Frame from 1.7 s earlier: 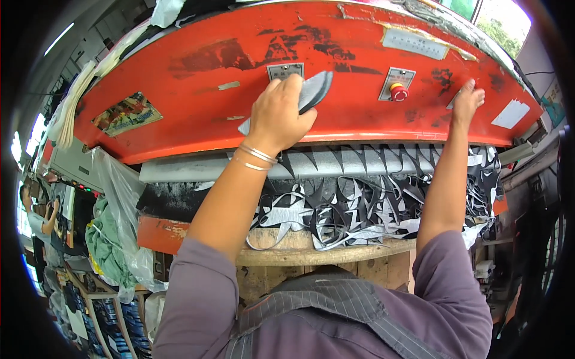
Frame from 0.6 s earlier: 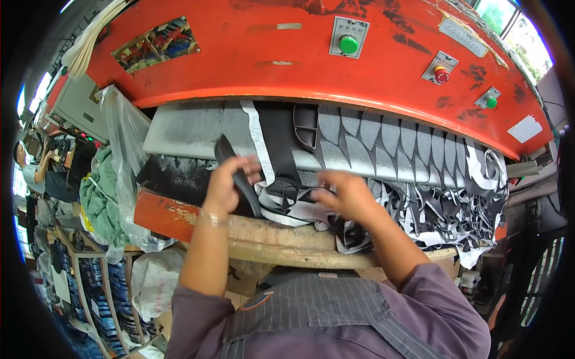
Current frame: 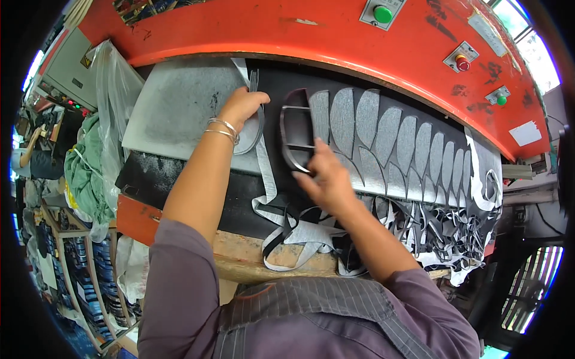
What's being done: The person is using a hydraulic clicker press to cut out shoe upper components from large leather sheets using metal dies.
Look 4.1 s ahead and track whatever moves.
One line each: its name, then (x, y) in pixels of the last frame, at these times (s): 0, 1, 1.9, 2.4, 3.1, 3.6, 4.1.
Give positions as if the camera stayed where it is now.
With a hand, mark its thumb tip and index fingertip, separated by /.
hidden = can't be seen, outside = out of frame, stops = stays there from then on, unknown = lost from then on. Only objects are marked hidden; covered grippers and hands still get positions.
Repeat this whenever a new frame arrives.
curved metal cutting die: (297, 130) (289, 125) (288, 119) hidden hidden (292, 153) (312, 220)
stack of cut leather pieces: (254, 112) (262, 92) (279, 158) (430, 129) (304, 220) (288, 215) (270, 221)
sliding press table with gray cutting board: (296, 180) (296, 180) (296, 180) (296, 180) (337, 172) (314, 212) (314, 212)
left hand: (267, 98)/(263, 99) (276, 91)/(271, 86) (304, 166)/(295, 149) (430, 143)/(440, 119) (318, 226)/(306, 213) (300, 226)/(290, 209) (284, 216)/(281, 200)
right hand: (303, 172)/(316, 166) (286, 176)/(287, 164) (322, 158)/(339, 130) (533, 154)/(532, 161) (332, 243)/(341, 229) (288, 163)/(314, 135) (321, 234)/(316, 189)

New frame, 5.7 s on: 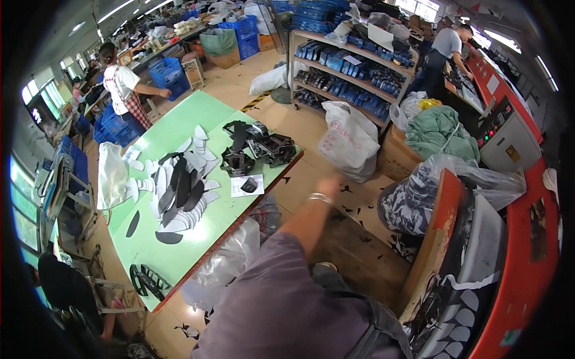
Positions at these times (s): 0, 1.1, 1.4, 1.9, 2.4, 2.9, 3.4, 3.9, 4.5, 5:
curved metal cutting die: hidden hidden hidden hidden (446, 267) (447, 275) outside outside outside outside
large black leather sheet: hidden (436, 335) (427, 346) (418, 357) (424, 335) (420, 339) (426, 356) stops
left hand: (339, 184)/(336, 187) (438, 268)/(451, 262) (429, 269)/(425, 266) (431, 268)/(430, 268) (462, 255)/(468, 245) (464, 246)/(470, 243) (463, 307)/(465, 302) outside outside outside
right hand: (456, 346)/(461, 346) outside outside outside (440, 276)/(443, 280) (443, 277)/(450, 274) outside outside outside outside

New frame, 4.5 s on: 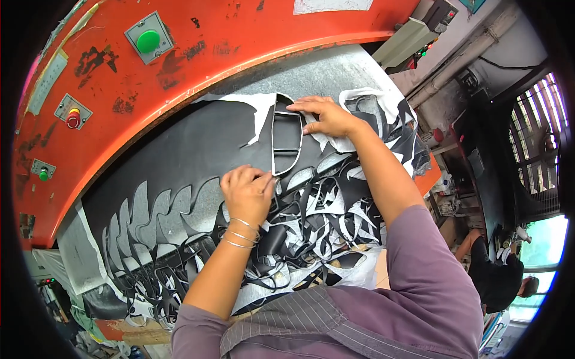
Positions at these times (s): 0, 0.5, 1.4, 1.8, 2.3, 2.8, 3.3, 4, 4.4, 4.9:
curved metal cutting die: (287, 135) (287, 137) (292, 137) (289, 150) (289, 150) (289, 150) (289, 150) (337, 155) (329, 183) (200, 290)
large black leather sheet: (189, 180) (189, 180) (189, 180) (189, 180) (189, 180) (189, 180) (189, 180) (189, 180) (175, 193) (175, 187)
sliding press table with gray cutting board: (229, 211) (229, 211) (229, 211) (229, 211) (229, 211) (232, 202) (225, 197) (213, 217) stops
left hand: (271, 181)/(269, 177) (277, 199)/(275, 181) (279, 201)/(277, 177) (170, 223)/(168, 210) (59, 271)/(70, 271) (217, 314)/(214, 313) (214, 315)/(208, 311) (252, 275)/(269, 251) (127, 267)/(114, 262) (118, 264)/(112, 255)
right hand: (304, 137)/(289, 109) (302, 172)/(299, 141) (304, 171)/(304, 141) (324, 168)/(339, 121) (182, 183)/(210, 154) (271, 292)/(268, 290) (259, 283)/(267, 257) (347, 181)/(355, 155) (338, 204)/(344, 180) (255, 169)/(284, 146)

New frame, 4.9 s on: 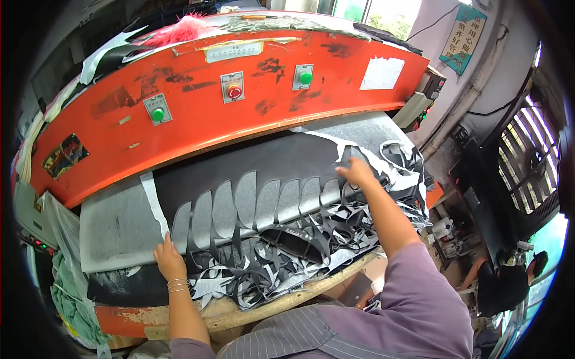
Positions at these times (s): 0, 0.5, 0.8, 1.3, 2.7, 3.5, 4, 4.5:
curved metal cutting die: (295, 244) (295, 244) (295, 244) (307, 251) (187, 207) (187, 207) (194, 209) (189, 207)
large black leather sheet: (261, 184) (260, 191) (266, 196) (262, 196) (267, 197) (265, 193) (286, 193) (286, 193)
left hand: (171, 245)/(166, 235) (174, 261)/(171, 248) (194, 275)/(184, 264) (198, 247)/(194, 238) (197, 245)/(181, 226) (190, 243)/(178, 225) (200, 248)/(187, 230) (197, 247)/(189, 230)
right hand: (334, 172)/(349, 162) (350, 171)/(358, 166) (391, 182)/(399, 178) (324, 245)/(321, 231) (257, 174)/(264, 170) (338, 152)/(350, 136) (217, 239)/(210, 211) (210, 239)/(207, 211)

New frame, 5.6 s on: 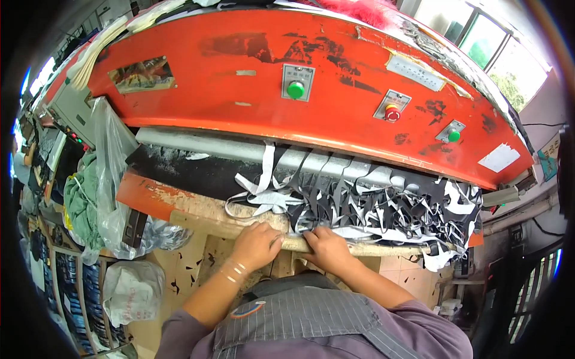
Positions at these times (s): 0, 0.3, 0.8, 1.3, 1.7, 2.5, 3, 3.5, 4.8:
curved metal cutting die: hidden hidden (283, 125) (304, 117) (302, 120) hidden hidden (308, 113) (308, 113)
left hand: (280, 241)/(273, 241) (284, 238)/(277, 235) (280, 186)/(279, 168) (288, 147)/(287, 125) (284, 150)/(282, 129) (309, 148)/(295, 156) (285, 224)/(281, 225) (292, 177)/(288, 168) (305, 129)/(302, 127)
right hand: (305, 260)/(309, 239) (308, 254)/(311, 237) (273, 138)/(292, 127) (307, 150)/(316, 128) (302, 156)/(309, 135) (416, 135)/(428, 130) (301, 241)/(304, 228) (303, 145)/(321, 133) (360, 128)/(372, 113)

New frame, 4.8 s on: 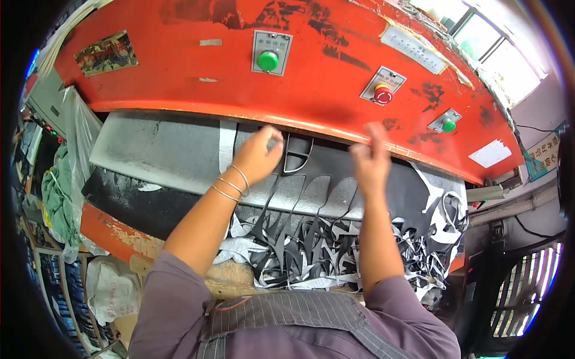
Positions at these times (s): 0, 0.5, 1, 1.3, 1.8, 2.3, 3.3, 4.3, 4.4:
curved metal cutting die: (297, 153) hidden hidden hidden (331, 184) (335, 244) (321, 146) (325, 165) (325, 165)
sliding press table with gray cutting board: (274, 205) (274, 205) (269, 196) (265, 183) (280, 205) stops
stack of cut leather pieces: hidden hidden hidden hidden hidden (313, 251) (322, 240) (264, 139) (259, 118)
left hand: (281, 145)/(278, 142) (285, 174)/(267, 180) (286, 260)/(280, 259) (307, 259)/(299, 258) (302, 282)/(297, 282) (320, 226)/(308, 206) (318, 250)/(323, 230) (288, 149)/(266, 129) (281, 117)/(255, 95)
right hand: (356, 148)/(373, 126) (435, 167)/(450, 160) (300, 272)/(307, 260) (332, 266)/(334, 251) (321, 159)/(340, 136) (327, 273)/(313, 247) (323, 183)/(336, 154) (444, 137)/(455, 127) (471, 134)/(483, 133)

